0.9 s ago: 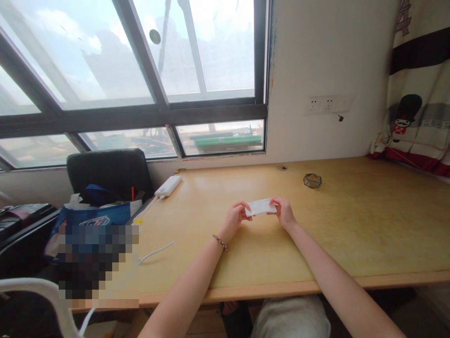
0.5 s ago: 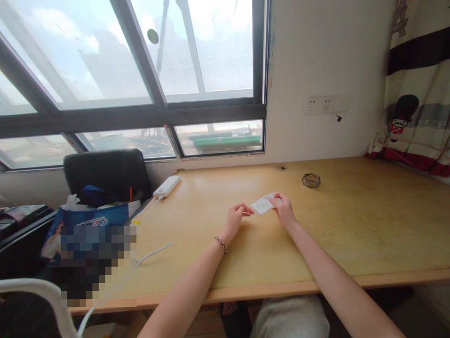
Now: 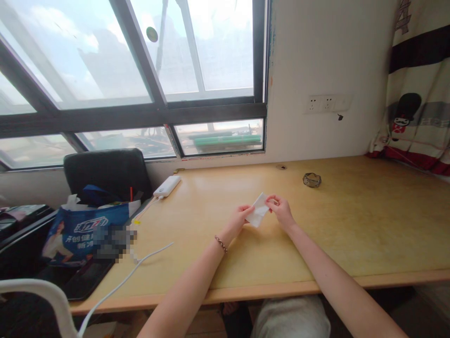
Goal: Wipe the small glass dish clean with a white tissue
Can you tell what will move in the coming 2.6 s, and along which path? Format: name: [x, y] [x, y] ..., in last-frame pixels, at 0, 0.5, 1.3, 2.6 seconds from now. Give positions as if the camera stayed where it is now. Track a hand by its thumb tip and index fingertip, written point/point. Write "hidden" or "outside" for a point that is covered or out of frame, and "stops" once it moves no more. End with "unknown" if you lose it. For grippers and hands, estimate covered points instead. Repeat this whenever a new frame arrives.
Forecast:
folded white tissue: [258, 209] [250, 199] [258, 205] [275, 204]
left hand: [255, 208]/[257, 212] [248, 203]/[249, 201] [257, 209]/[250, 194] [259, 222]/[265, 224]
right hand: [267, 202]/[268, 201] [268, 200]/[263, 196] [262, 205]/[253, 203] [279, 196]/[283, 188]

